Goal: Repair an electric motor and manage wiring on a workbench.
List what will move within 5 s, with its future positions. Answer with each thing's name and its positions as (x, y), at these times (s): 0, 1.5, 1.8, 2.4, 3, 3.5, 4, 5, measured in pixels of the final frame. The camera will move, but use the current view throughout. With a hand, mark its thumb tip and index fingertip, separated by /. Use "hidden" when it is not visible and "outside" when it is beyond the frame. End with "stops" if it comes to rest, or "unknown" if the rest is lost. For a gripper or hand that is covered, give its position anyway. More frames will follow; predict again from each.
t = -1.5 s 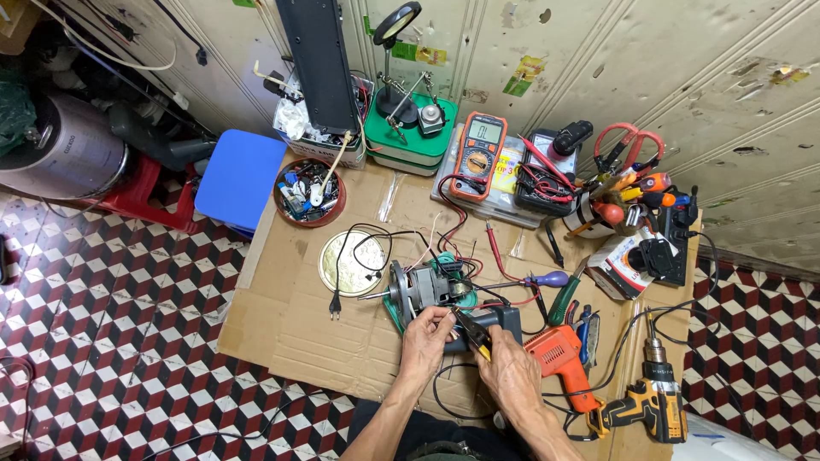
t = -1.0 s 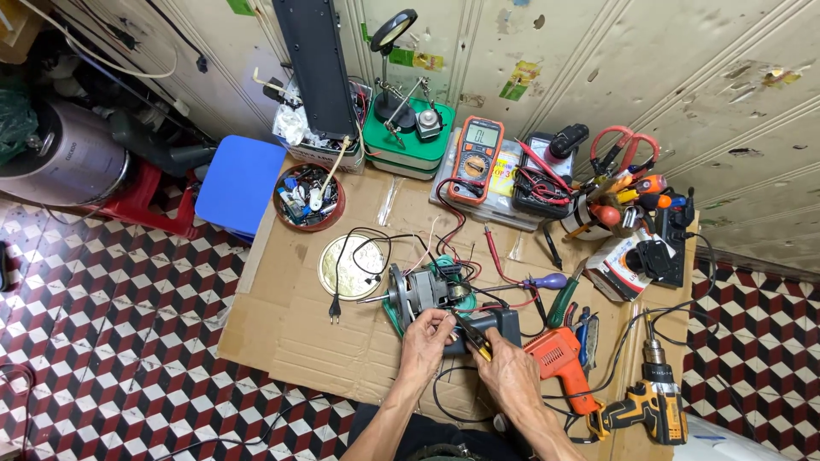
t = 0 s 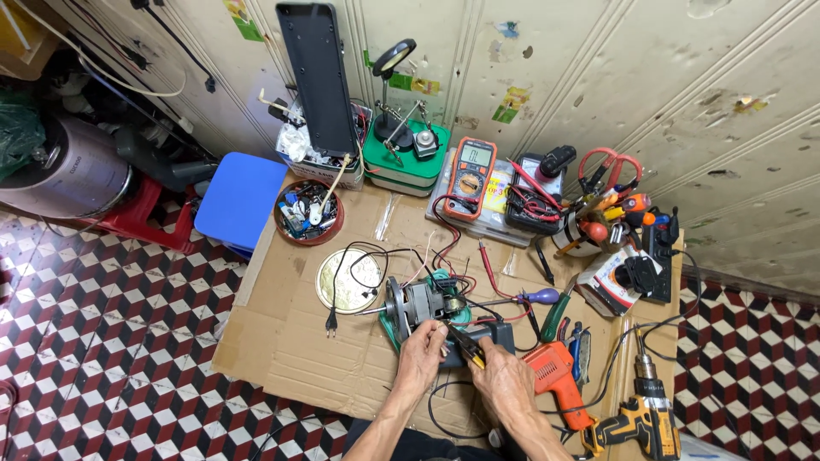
yellow-handled pliers: (469, 348) (469, 316) (466, 351) (490, 361) (466, 351) stops
right hand: (469, 359)/(483, 350) (458, 322)/(460, 318) (460, 362)/(479, 351) (482, 348)/(472, 368) (456, 361)/(481, 350) (458, 364)/(481, 349) (468, 363)/(486, 355) (467, 361)/(487, 356)

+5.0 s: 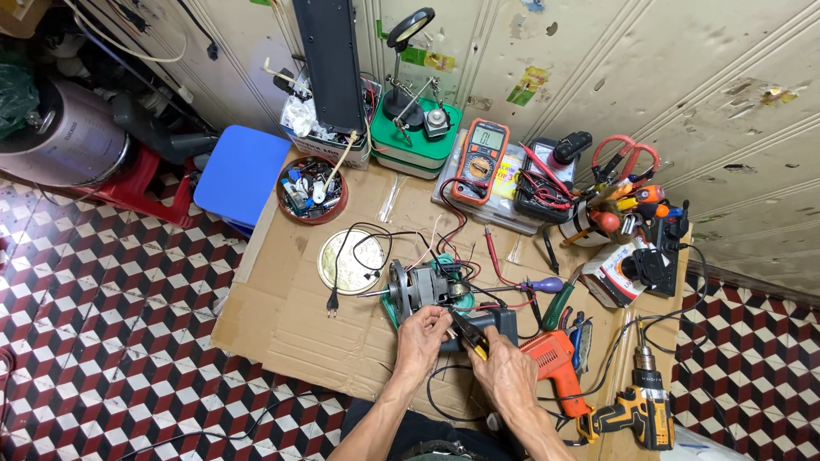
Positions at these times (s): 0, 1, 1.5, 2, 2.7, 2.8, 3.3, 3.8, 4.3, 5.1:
yellow-handled pliers: (471, 337) (533, 309) (474, 309) (472, 311) (473, 304) (472, 304) (471, 323) (478, 338) (470, 342) (467, 304)
right hand: (469, 348)/(490, 343) (519, 308)/(521, 316) (454, 319)/(458, 316) (452, 322)/(457, 322) (456, 313)/(462, 304) (455, 310)/(461, 304) (457, 334)/(458, 328) (468, 343)/(478, 350) (464, 353)/(476, 344) (453, 308)/(457, 300)

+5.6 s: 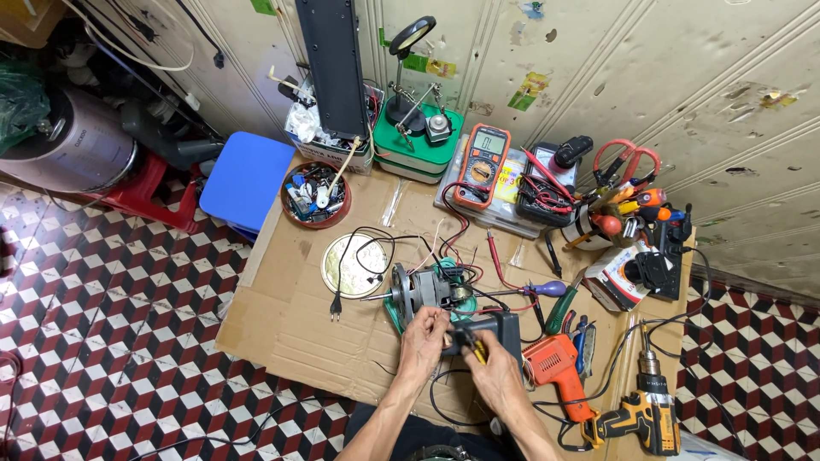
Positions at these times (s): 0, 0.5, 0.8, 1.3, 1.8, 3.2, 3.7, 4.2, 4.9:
yellow-handled pliers: (473, 343) (469, 340) (469, 340) (472, 341) (472, 340) (471, 337) (471, 338) (476, 337) (478, 319)
right hand: (466, 350)/(473, 339) (470, 355)/(482, 333) (471, 356)/(483, 333) (470, 354)/(481, 333) (473, 355)/(486, 336) (471, 350)/(486, 340) (470, 351)/(485, 338) (478, 348)/(488, 337) (457, 324)/(465, 321)

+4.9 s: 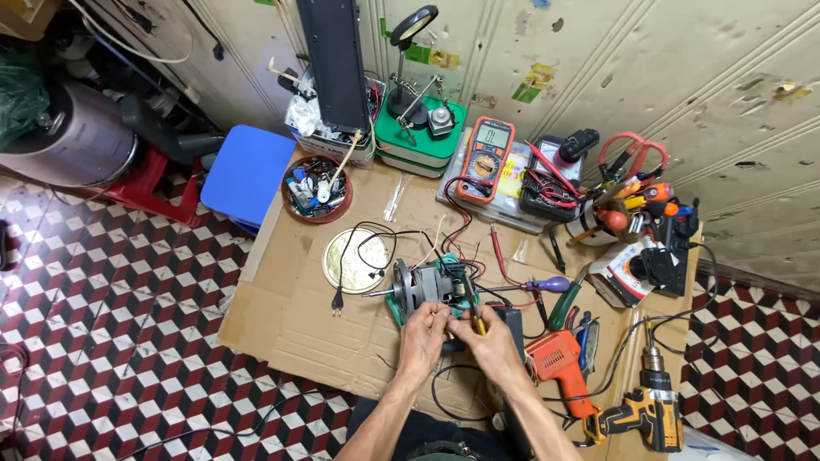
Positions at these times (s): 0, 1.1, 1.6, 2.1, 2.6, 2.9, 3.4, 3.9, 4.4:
yellow-handled pliers: (477, 316) (472, 340) stops
right hand: (456, 322)/(463, 319) (463, 350)/(485, 344) (462, 349)/(483, 340) (464, 351)/(486, 343) stops

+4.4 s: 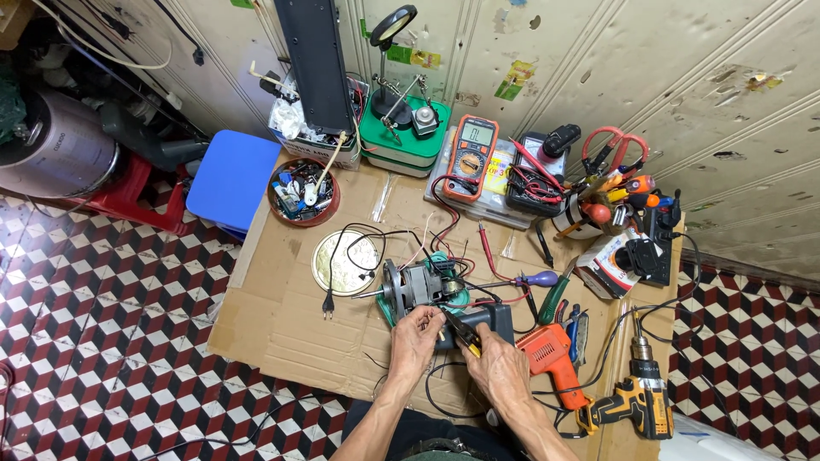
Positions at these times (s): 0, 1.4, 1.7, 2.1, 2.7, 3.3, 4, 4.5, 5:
yellow-handled pliers: (466, 337) (557, 285) (541, 316) (519, 349) (550, 337) (533, 337) (534, 313) stops
red-handled scissors: (612, 155) (612, 155) (612, 155) (612, 155) (612, 155) (612, 155) (612, 155) (622, 148) (727, 132)
thin wire with white sleeve: (441, 328) (435, 332) (430, 326) (428, 331) (427, 331) (417, 320) (424, 338) hidden hidden
left hand: (442, 316)/(441, 318) (436, 317)/(436, 310) (438, 333)/(425, 307) (434, 338)/(419, 328) (430, 338)/(423, 338) (421, 324)/(420, 320) (426, 329)/(431, 332) unknown
right hand: (462, 346)/(479, 337) (545, 288)/(557, 294) (525, 324)/(521, 325) (501, 351)/(498, 365) (531, 345)/(527, 355) (516, 345)/(516, 356) (562, 281)/(566, 281) (639, 136)/(642, 128) (749, 177)/(764, 158)

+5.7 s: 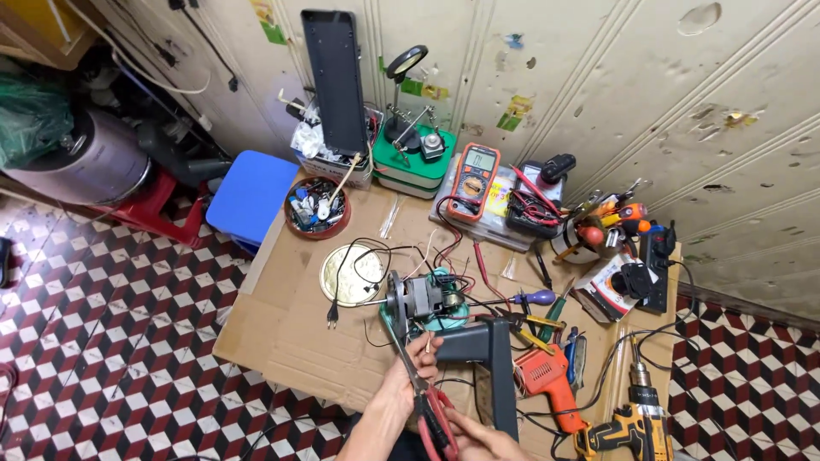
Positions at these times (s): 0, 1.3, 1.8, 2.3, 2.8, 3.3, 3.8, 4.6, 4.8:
red-handled scissors: (427, 407) (480, 377) (477, 354) (489, 355) (480, 353) (473, 350) (478, 355) (472, 387) (470, 396)
left hand: (426, 333)/(437, 340) (431, 342)/(433, 336) (427, 342)/(427, 335) (424, 341)/(422, 337) (421, 341)/(418, 339) (418, 341)/(416, 338) (418, 343)/(418, 339) (426, 347)/(418, 337) (425, 351)/(418, 336)
right hand: (459, 448)/(444, 409) (465, 393)/(511, 396) (462, 362)/(504, 381) (477, 361)/(515, 386) (467, 356)/(498, 386) (466, 351)/(493, 380) (471, 367)/(497, 383) (465, 397)/(477, 411) (462, 409)/(485, 432)

